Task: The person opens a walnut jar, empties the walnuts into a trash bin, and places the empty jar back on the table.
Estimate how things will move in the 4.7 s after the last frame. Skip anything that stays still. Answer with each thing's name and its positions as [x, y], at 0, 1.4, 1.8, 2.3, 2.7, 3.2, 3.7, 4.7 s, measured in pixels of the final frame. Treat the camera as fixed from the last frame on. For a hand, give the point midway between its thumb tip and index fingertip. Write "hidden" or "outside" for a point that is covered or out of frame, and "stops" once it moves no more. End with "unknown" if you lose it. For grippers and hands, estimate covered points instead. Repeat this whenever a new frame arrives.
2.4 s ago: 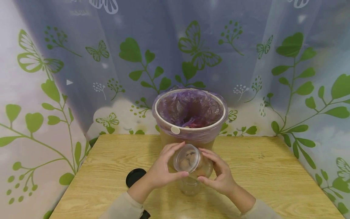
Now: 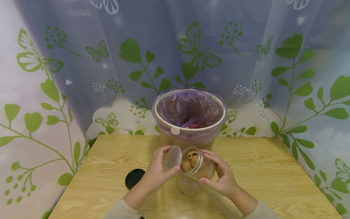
clear plastic jar lid: [172, 159] [168, 167] [167, 169] [168, 172] [168, 174] [168, 176] [168, 177] [167, 184]
left hand: [176, 153] [170, 162] [170, 164] [170, 167] [170, 168] [170, 170] [170, 171] [167, 179]

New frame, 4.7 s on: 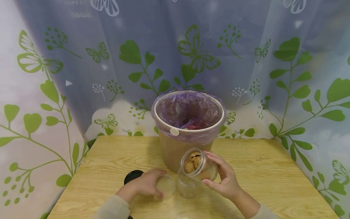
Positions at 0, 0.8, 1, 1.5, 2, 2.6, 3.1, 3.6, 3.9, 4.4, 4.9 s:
clear plastic jar: [200, 165] [200, 165] [200, 165] [201, 165] [202, 165] [205, 165] stops
bunch of walnuts: [195, 164] [195, 164] [196, 164] [196, 164] [197, 163] [200, 163] [203, 163] stops
left hand: [166, 180] [167, 182] [167, 182] [166, 181] [166, 180] [165, 169] [164, 158] [161, 145] [161, 137] [164, 123] [169, 114]

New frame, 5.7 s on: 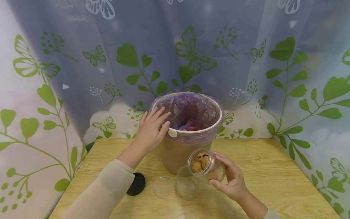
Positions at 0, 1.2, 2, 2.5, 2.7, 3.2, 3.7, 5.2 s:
clear plastic jar: [207, 165] [222, 150] [234, 130] [236, 123] [237, 118] [235, 113] [233, 111] [227, 109]
bunch of walnuts: [202, 164] [218, 147] [229, 126] [231, 120] [232, 116] [231, 113] [229, 111] [223, 110]
right hand: [211, 165] [227, 149] [236, 131] [238, 123] [238, 119] [236, 116] [234, 113] [224, 112]

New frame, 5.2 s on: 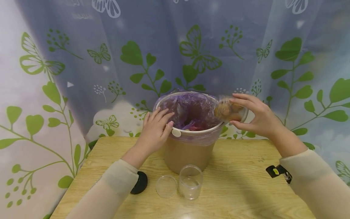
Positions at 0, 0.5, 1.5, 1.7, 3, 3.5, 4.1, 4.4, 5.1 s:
clear plastic jar: [232, 109] [232, 100] [226, 108] [228, 109] [224, 109] [223, 109] [225, 95] [223, 108] [222, 109]
bunch of walnuts: [228, 111] [229, 102] [220, 111] [224, 111] hidden hidden hidden hidden hidden
right hand: [229, 112] [228, 106] [225, 111] [226, 111] [221, 112] [220, 112] [220, 100] [219, 111] [219, 112]

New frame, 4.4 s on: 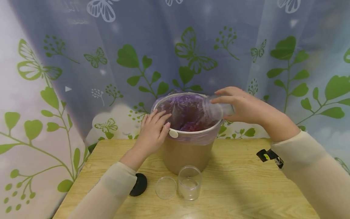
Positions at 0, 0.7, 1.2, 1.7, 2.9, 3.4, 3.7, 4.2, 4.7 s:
clear plastic jar: [219, 108] [218, 109] [220, 107] [226, 109] [240, 124] [243, 129] [242, 134] [239, 142] [238, 148]
right hand: [215, 111] [215, 112] [217, 112] [222, 113] [239, 126] [245, 132] [245, 135] [243, 142] [242, 147]

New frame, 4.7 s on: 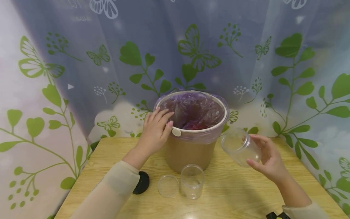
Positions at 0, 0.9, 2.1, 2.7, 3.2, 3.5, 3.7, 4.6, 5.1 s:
clear plastic jar: [241, 147] [235, 158] [227, 171] [225, 176] [224, 179] [223, 179] [223, 179] [229, 180] [230, 181]
right hand: [245, 146] [239, 156] [229, 164] [226, 168] [224, 170] [224, 171] [224, 171] [228, 174] [229, 176]

